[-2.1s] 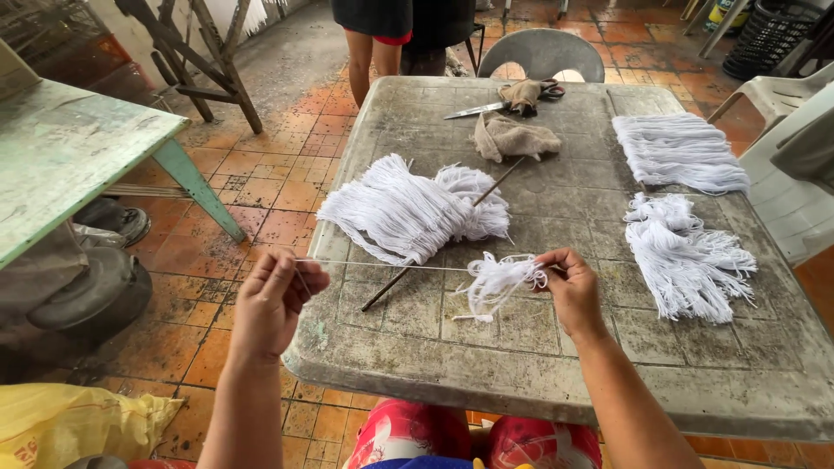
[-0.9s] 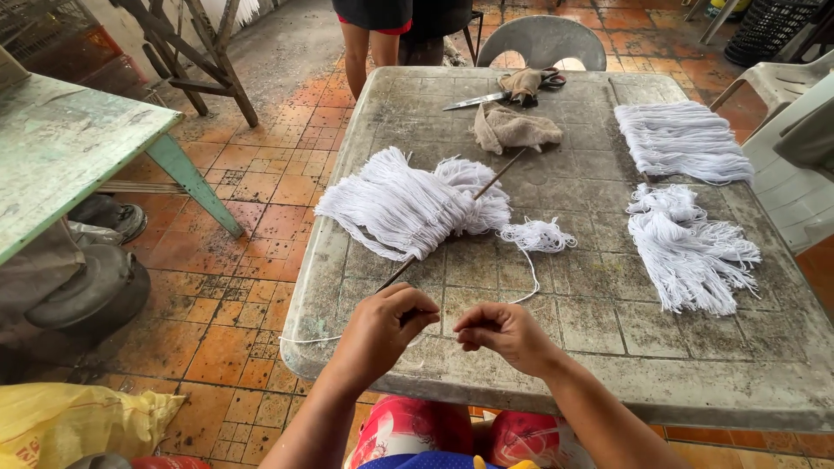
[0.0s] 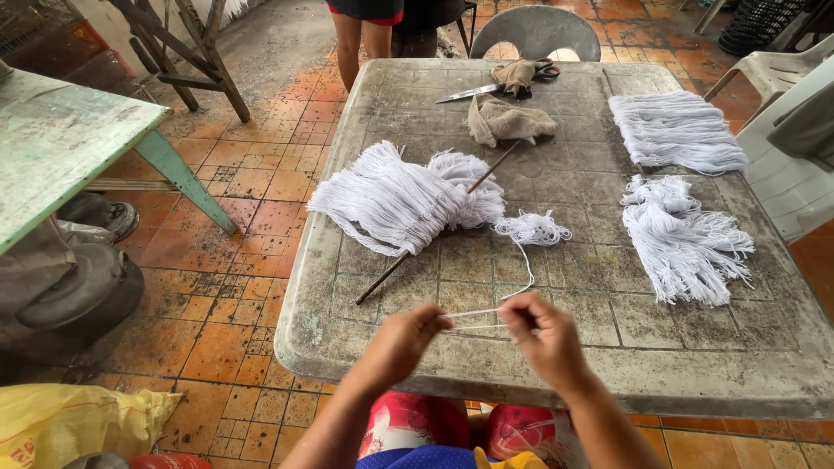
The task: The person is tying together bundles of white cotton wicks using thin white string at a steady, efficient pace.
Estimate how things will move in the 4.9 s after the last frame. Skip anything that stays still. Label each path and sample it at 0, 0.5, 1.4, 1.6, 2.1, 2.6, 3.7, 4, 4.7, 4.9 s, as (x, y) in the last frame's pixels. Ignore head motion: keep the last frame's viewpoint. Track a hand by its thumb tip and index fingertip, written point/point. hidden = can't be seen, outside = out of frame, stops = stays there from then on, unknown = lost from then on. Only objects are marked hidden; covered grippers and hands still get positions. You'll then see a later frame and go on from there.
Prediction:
small tangled clump of white string: (532, 229) (532, 229) (532, 229) (532, 229) (532, 229) (532, 229) (532, 229) (532, 229) (490, 252) (479, 273)
thin white string: (474, 318) (475, 319) (494, 326) (493, 312) (399, 333) (505, 361) (491, 325) (491, 354) (515, 297) (513, 300)
left hand: (447, 325)/(450, 320) (371, 313)/(371, 313) (414, 333)/(406, 334) (391, 326)/(386, 325) (488, 349)/(492, 326) (493, 364)/(496, 355) (476, 329)/(478, 321) (483, 336)/(482, 337) (438, 319)/(438, 322) (434, 298)/(435, 299)
right hand: (506, 318)/(506, 322) (555, 311)/(552, 315) (582, 311)/(577, 317) (599, 313)/(596, 311) (475, 346)/(473, 344) (484, 337)/(463, 338) (518, 314)/(509, 320) (462, 403)/(464, 398) (507, 252)/(504, 240) (503, 271)/(495, 264)

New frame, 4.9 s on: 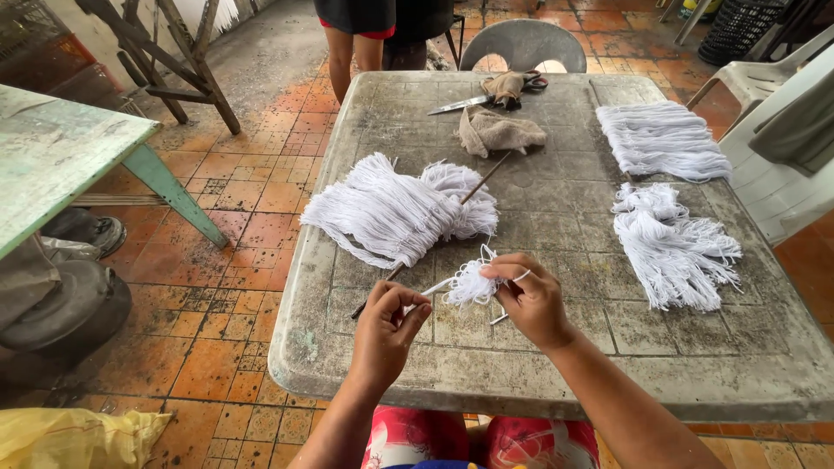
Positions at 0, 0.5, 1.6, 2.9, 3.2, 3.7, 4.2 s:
small tangled clump of white string: (472, 281) (484, 297) (558, 272) stops
thin white string: (506, 307) (541, 299) (503, 362) (521, 362) (533, 347) (498, 345) (503, 332)
thin white string: hidden (437, 293) (451, 324) (473, 325) (471, 312) (387, 345) (385, 344)
left hand: (428, 308)/(428, 309) (400, 294)/(404, 298) (395, 323)/(400, 320) (405, 334)/(397, 329) (375, 324)/(373, 319) (475, 350)/(476, 322) (482, 369)/(487, 368)
right hand: (495, 279)/(487, 273) (507, 291)/(501, 293) (517, 330)/(514, 336) (557, 318)/(550, 324) (586, 311)/(583, 306) (468, 343)/(463, 332) (477, 333)/(470, 332)

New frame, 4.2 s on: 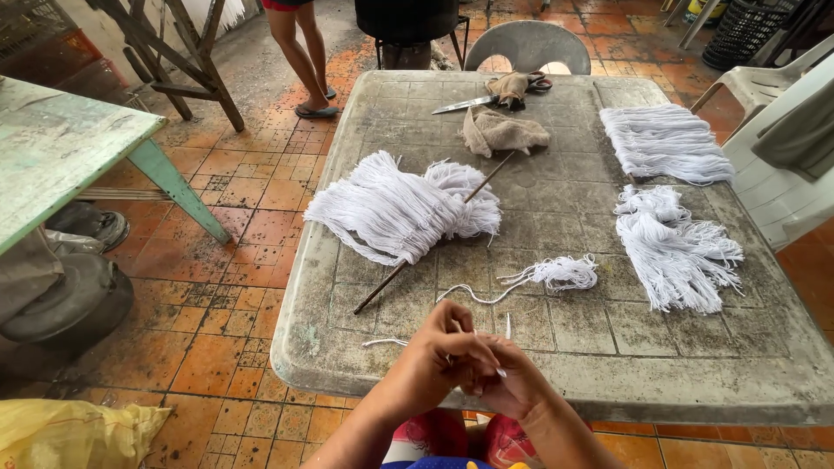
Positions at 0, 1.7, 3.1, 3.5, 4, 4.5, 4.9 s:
small tangled clump of white string: (564, 272) (564, 272) (548, 246) (572, 257) stops
thin white string: (507, 332) (526, 338) (561, 310) (518, 284) (508, 336) (479, 315) (506, 358)
thin white string: hidden hidden (404, 275) (354, 277) (454, 298) (384, 315) (448, 320)
left hand: (486, 368)/(491, 367) (476, 354)/(469, 358) (258, 287)/(271, 296) (383, 303)/(387, 305) (411, 308)/(419, 301) (468, 321)/(471, 279) (377, 325)/(378, 334)
right hand: (481, 333)/(473, 331) (638, 284)/(587, 247) (563, 251)/(569, 239) (490, 303)/(479, 277) (515, 303)/(511, 293) (455, 324)/(453, 328) (526, 318)/(524, 322)

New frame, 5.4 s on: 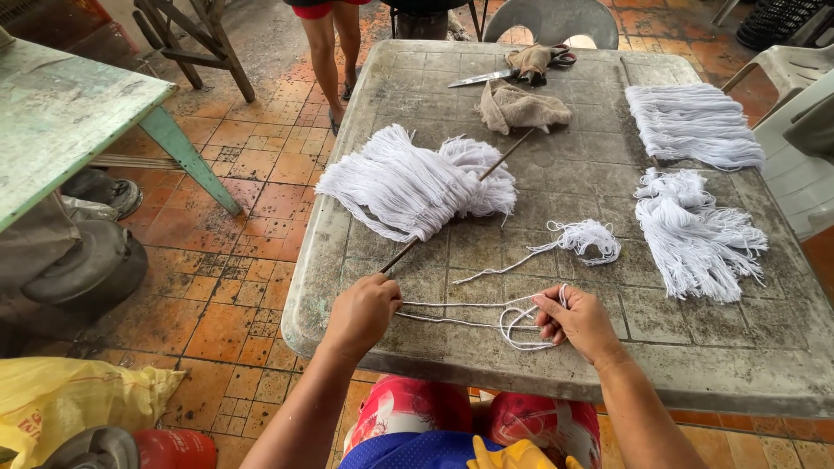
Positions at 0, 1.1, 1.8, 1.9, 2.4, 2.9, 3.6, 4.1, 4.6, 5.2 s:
small tangled clump of white string: (588, 240) (588, 240) (588, 240) (588, 240) (588, 240) (588, 240) (588, 240) (588, 240) (588, 240) (499, 257)
thin white string: (513, 339) (528, 331) (518, 332) (519, 334) (530, 311) (543, 315) (525, 312) (501, 327) (617, 289) (549, 260)
thin white string: (456, 307) (462, 303) (397, 311) (501, 300) (500, 293) (502, 304) hidden hidden hidden hidden
left hand: (399, 303)/(393, 303) (365, 298)/(365, 308) (497, 308)/(495, 305) (497, 306)/(493, 306) (494, 297)/(489, 296) (495, 308)/(489, 312) (492, 310)/(490, 311) (491, 316)/(491, 315) (453, 317)/(455, 318) (461, 281)/(455, 250)
right hand: (539, 299)/(537, 300) (565, 299)/(562, 298) (510, 307)/(508, 300) (518, 301)/(513, 302) (504, 309)/(506, 316) (505, 308)/(505, 307) (530, 305)/(519, 313) (473, 373)/(474, 358) (659, 213)/(675, 191) (505, 275)/(505, 257)

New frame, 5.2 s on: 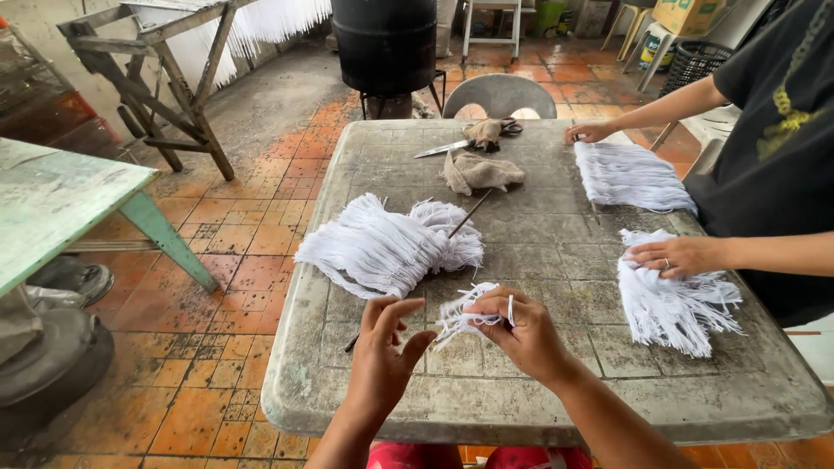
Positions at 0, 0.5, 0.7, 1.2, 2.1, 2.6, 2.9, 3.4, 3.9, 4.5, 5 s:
small tangled clump of white string: (467, 311) (471, 329) (462, 326) (524, 276) (518, 291) stops
thin white string: (511, 310) (506, 312) (499, 316) (513, 318) (475, 388) (492, 396) (492, 398) (496, 395) (497, 394) (502, 382) (498, 379)
thin white string: hidden hidden hidden (258, 335) (438, 365) (432, 382) (437, 383) (425, 373) (435, 371) (443, 382) (454, 376)
left hand: (433, 338)/(425, 308) (378, 335)/(378, 330) (437, 354)/(422, 336) (160, 332)/(157, 340) (407, 367)/(408, 380) (370, 365)/(371, 363) (406, 357)/(397, 358) (355, 368)/(351, 373) (368, 372)/(359, 378) (427, 361)/(436, 350) (452, 378)/(449, 377)
right hand: (473, 327)/(471, 310) (472, 328)/(469, 314) (462, 332)/(458, 317) (522, 284)/(531, 257) (506, 345)/(502, 348) (537, 354)/(532, 357) (538, 353)/(532, 355) (534, 353)/(528, 359) (550, 356)/(545, 358) (474, 383)/(474, 380) (463, 376)/(461, 374)

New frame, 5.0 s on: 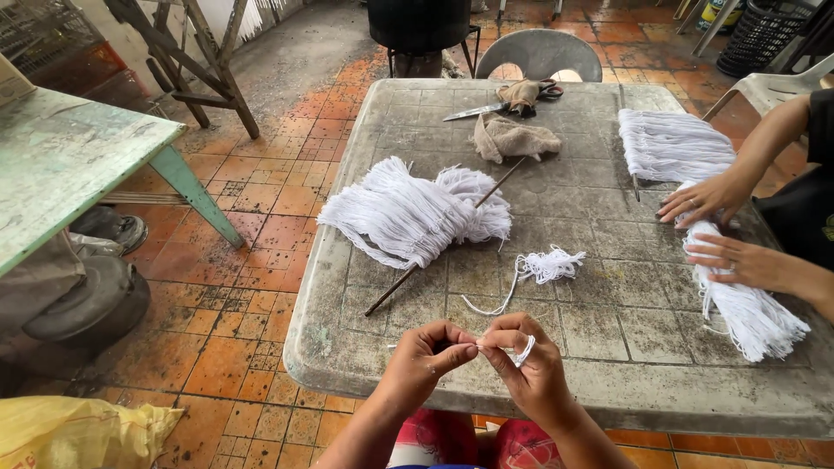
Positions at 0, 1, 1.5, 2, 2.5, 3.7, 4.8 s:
small tangled clump of white string: (551, 264) (551, 264) (551, 264) (551, 264) (524, 271) stops
thin white string: (524, 352) (515, 349) (509, 350) (536, 344) (562, 342) (549, 317) (535, 370)
thin white string: hidden hidden hidden hidden hidden (232, 338) (456, 325)
left hand: (474, 347)/(471, 345) (470, 336)/(465, 338) (472, 339)/(472, 334) (472, 354)/(468, 356) (449, 334)/(447, 338) (326, 303)/(335, 304) (360, 318)/(360, 316)
right hand: (487, 346)/(485, 344) (490, 336)/(492, 334) (512, 332)/(508, 336) (606, 292)/(597, 274) (531, 277)/(539, 263) (542, 264)/(570, 236) (547, 313)/(545, 316)

